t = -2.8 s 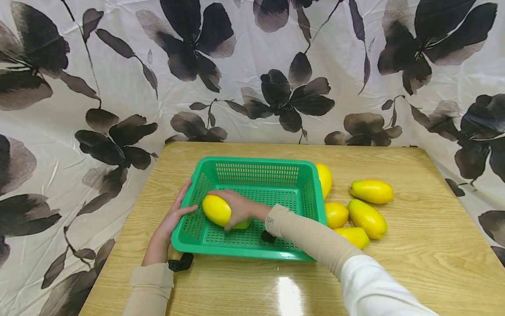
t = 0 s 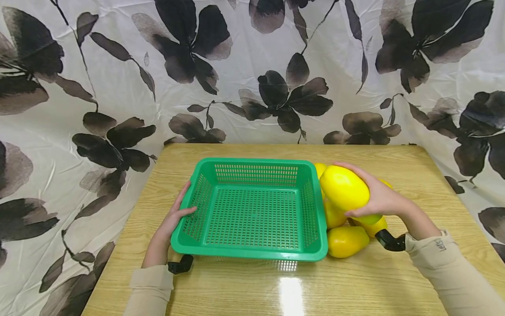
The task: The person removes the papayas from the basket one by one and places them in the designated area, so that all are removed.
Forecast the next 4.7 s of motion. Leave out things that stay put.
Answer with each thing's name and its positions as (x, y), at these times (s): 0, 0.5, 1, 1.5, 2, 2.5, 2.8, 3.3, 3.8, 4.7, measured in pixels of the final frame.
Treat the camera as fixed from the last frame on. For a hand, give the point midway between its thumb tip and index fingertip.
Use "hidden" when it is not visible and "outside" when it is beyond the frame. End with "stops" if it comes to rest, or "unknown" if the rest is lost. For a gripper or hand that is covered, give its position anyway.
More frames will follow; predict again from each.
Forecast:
large yellow papaya with green tip: (350, 193) (375, 202) (395, 211) (403, 218) (403, 224) (398, 227) (396, 227) (396, 226) (397, 226) (403, 228)
left hand: (187, 194) (187, 193) (187, 193) (186, 194) (187, 194) (187, 195) (187, 195) (187, 195) (184, 193) (158, 162)
right hand: (333, 187) (356, 194) (377, 202) (385, 208) (385, 212) (381, 215) (379, 216) (381, 213) (386, 212) (393, 188)

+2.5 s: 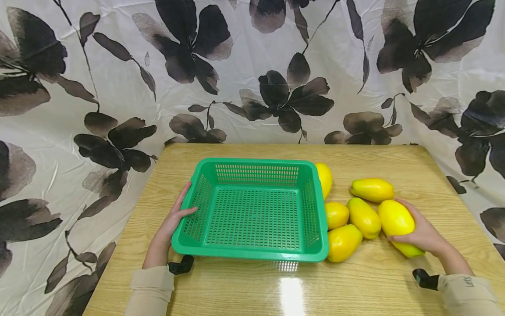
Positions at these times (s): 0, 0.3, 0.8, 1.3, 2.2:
left hand: (188, 195) (188, 195) (187, 195) (185, 193) (159, 161)
right hand: (382, 216) (381, 216) (382, 213) (387, 212) (395, 189)

